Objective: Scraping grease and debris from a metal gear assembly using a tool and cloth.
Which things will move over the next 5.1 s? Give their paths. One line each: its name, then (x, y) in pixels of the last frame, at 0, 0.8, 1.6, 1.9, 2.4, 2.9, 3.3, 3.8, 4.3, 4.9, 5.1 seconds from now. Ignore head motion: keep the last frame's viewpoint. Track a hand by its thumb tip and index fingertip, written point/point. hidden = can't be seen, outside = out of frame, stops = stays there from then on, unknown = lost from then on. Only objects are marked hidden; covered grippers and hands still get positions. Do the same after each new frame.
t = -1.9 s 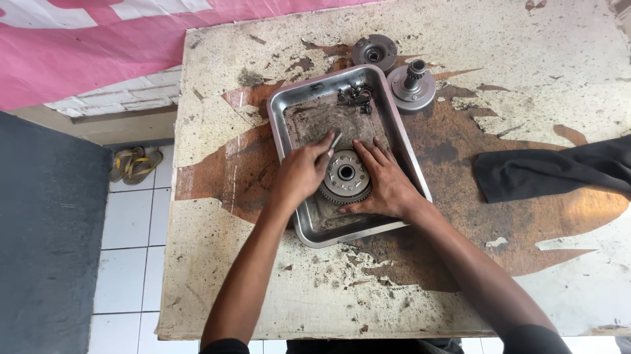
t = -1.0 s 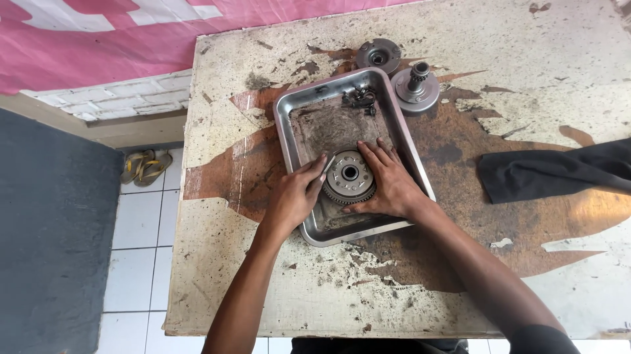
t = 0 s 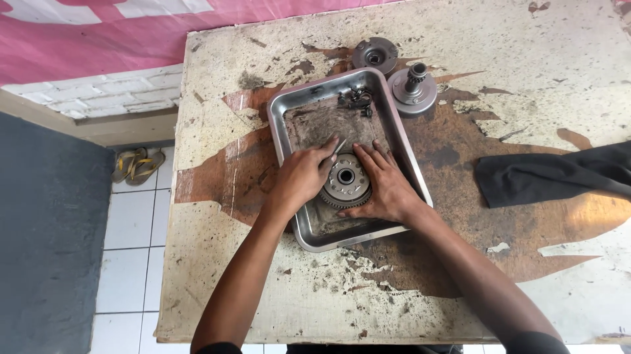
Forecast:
flat metal scraping tool: (338, 148) (340, 150) (325, 169) (344, 144) (325, 166) (305, 154) (310, 157) (326, 169) (344, 143) (341, 146) (322, 168)
left hand: (331, 161)/(339, 146) (332, 165)/(341, 145) (319, 182)/(327, 161) (336, 159)/(344, 141) (322, 177)/(328, 155) (299, 167)/(303, 145) (304, 170)/(307, 149) (320, 183)/(325, 159) (334, 158)/(347, 133) (328, 161)/(338, 140) (311, 181)/(320, 154)
right hand: (341, 219)/(352, 145) (343, 215)/(354, 144) (342, 216)/(356, 144) (342, 217)/(355, 144) (342, 218)/(354, 145) (346, 221)/(352, 141) (331, 208)/(364, 132) (345, 214)/(366, 135) (350, 209)/(373, 132) stops

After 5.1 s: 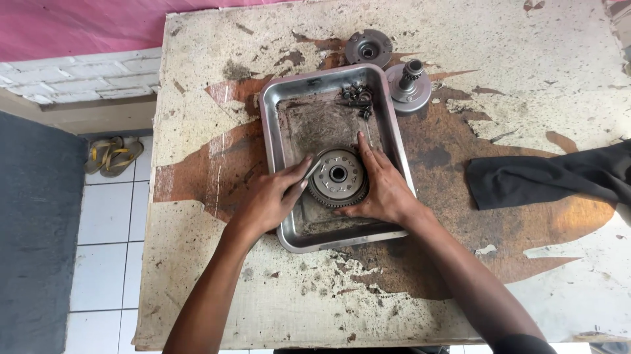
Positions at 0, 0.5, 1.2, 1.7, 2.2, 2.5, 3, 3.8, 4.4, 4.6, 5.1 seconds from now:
flat metal scraping tool: (313, 169) (305, 130) (328, 150) (330, 148) (321, 164) (334, 143) (332, 142) (334, 149) (335, 155) (308, 173) (322, 160)
left hand: (300, 183)/(310, 155) (297, 144)/(304, 121) (318, 165)/(328, 139) (321, 161)/(334, 137) (310, 183)/(316, 158) (326, 158)/(335, 136) (322, 156)/(332, 136) (324, 161)/(336, 146) (320, 167)/(337, 145) (292, 186)/(307, 166) (311, 173)/(325, 150)
right hand: (341, 213)/(362, 134) (339, 217)/(359, 135) (344, 188)/(361, 129) (338, 219)/(353, 134) (338, 219)/(353, 134) (338, 219)/(354, 135) (337, 220)/(353, 133) (339, 219)/(358, 133) stops

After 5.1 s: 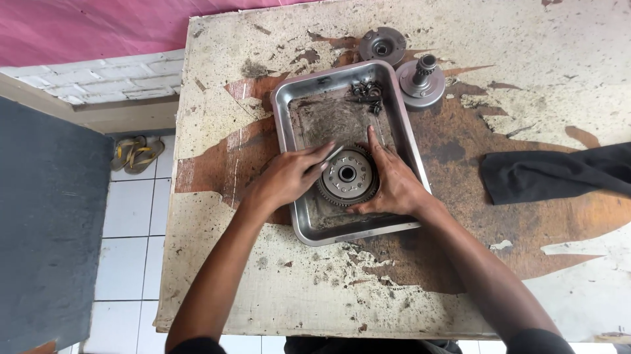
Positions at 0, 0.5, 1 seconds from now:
flat metal scraping tool: (332, 154) (352, 137) (334, 151)
left hand: (322, 167)/(336, 144) (340, 149)/(354, 128) (323, 165)/(336, 140)

